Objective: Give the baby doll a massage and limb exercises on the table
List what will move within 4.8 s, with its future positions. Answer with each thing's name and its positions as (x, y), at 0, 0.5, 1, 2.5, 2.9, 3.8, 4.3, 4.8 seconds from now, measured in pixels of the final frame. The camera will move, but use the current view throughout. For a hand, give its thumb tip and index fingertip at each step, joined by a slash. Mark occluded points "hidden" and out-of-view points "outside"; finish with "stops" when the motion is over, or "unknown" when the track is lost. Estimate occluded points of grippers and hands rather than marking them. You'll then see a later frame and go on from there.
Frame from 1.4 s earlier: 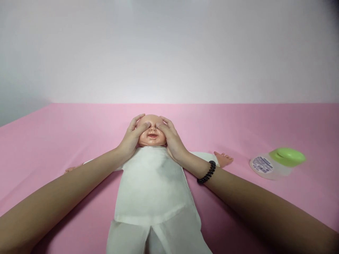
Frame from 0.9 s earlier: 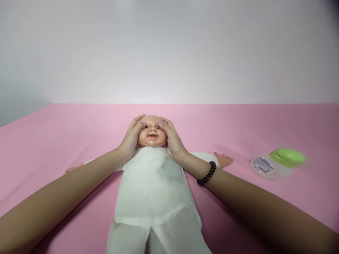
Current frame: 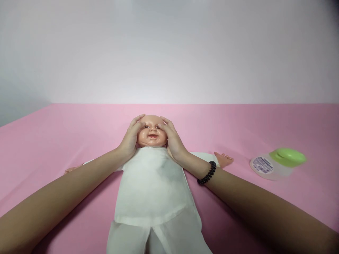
left hand: (147, 122)/(145, 115) (149, 121)/(145, 115) (147, 122)/(145, 115) (150, 122)/(145, 114) (148, 122)/(145, 115) (154, 139)/(145, 114) (155, 142)/(145, 114) (152, 140)/(145, 115)
right hand: (158, 122)/(160, 118) (158, 123)/(159, 118) (159, 123)/(160, 118) (158, 123)/(160, 118) (159, 122)/(160, 118) (155, 137)/(158, 113) (152, 141)/(159, 113) (157, 141)/(159, 113)

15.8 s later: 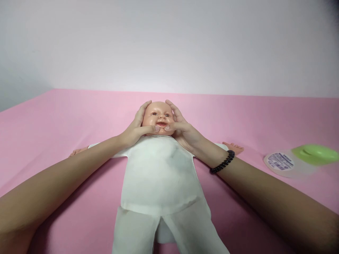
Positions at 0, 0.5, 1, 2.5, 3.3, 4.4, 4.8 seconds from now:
left hand: (160, 127)/(152, 101) (159, 127)/(152, 102) (156, 121)/(152, 102) (162, 128)/(152, 101) (161, 127)/(153, 101) (158, 123)/(150, 102) (157, 123)/(152, 101)
right hand: (164, 128)/(167, 100) (164, 127)/(167, 100) (166, 127)/(167, 100) (162, 130)/(168, 101) (164, 128)/(168, 100) (192, 143)/(198, 109) unknown

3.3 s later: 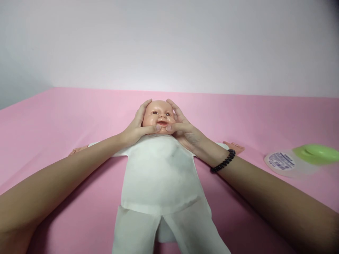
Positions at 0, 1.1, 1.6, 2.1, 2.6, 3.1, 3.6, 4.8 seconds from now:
clear lotion bottle with green cap: (301, 160) (301, 160) (301, 160) (270, 170) (245, 179) (248, 166) stops
left hand: (162, 126)/(153, 100) (158, 121)/(150, 101) (158, 122)/(152, 99) (158, 121)/(150, 101) (157, 122)/(149, 98) (208, 176)/(204, 154) (198, 163)/(206, 157) (216, 234)/(273, 198)
right hand: (164, 127)/(169, 99) (193, 142)/(199, 108) unknown

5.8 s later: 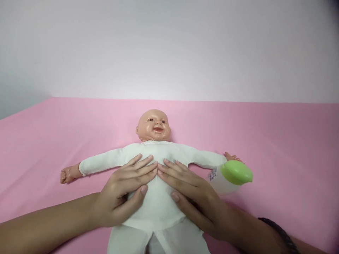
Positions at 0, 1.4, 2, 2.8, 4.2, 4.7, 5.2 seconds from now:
left hand: (145, 188)/(163, 166) (142, 182)/(161, 168) (144, 178)/(151, 148) (144, 179)/(148, 147) (146, 192)/(162, 164) (147, 182)/(151, 147) (142, 170)/(142, 140)
right hand: (173, 195)/(155, 169) (177, 190)/(162, 177) (175, 187)/(169, 154) (176, 188)/(169, 155) (175, 191)/(161, 163) (180, 166)/(176, 150) (177, 165)/(172, 145)

